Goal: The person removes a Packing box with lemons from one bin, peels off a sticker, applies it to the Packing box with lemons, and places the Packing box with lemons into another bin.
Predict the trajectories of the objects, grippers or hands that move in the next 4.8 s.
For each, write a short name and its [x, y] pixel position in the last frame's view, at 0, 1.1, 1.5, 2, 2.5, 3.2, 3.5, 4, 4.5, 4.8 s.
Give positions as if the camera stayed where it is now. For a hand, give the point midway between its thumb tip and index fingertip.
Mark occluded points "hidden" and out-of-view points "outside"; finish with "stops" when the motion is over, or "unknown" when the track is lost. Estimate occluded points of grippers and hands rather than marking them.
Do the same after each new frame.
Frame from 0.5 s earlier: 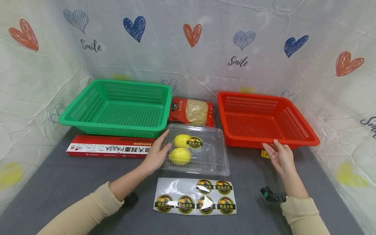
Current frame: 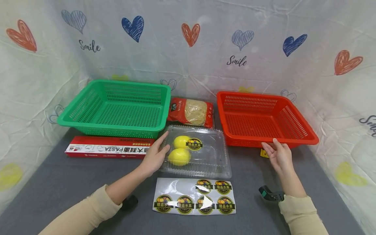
clear plastic box with lemons: [194, 151] [193, 158] [198, 151] [203, 140] [215, 131] [225, 117] [234, 115] [246, 112] [257, 111] [263, 111]
left hand: [167, 138] [163, 140] [165, 131] [171, 120] [182, 110] [196, 99] [205, 97] [217, 96] [230, 94] [235, 97]

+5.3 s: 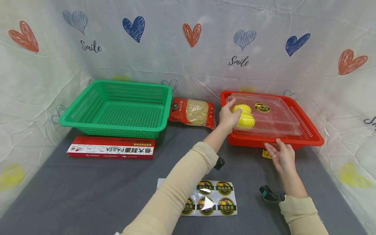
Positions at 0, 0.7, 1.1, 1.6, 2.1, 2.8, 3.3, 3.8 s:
left hand: [237, 103] [239, 107] [241, 108] [242, 110] [243, 111] [244, 119] [243, 121] [244, 123]

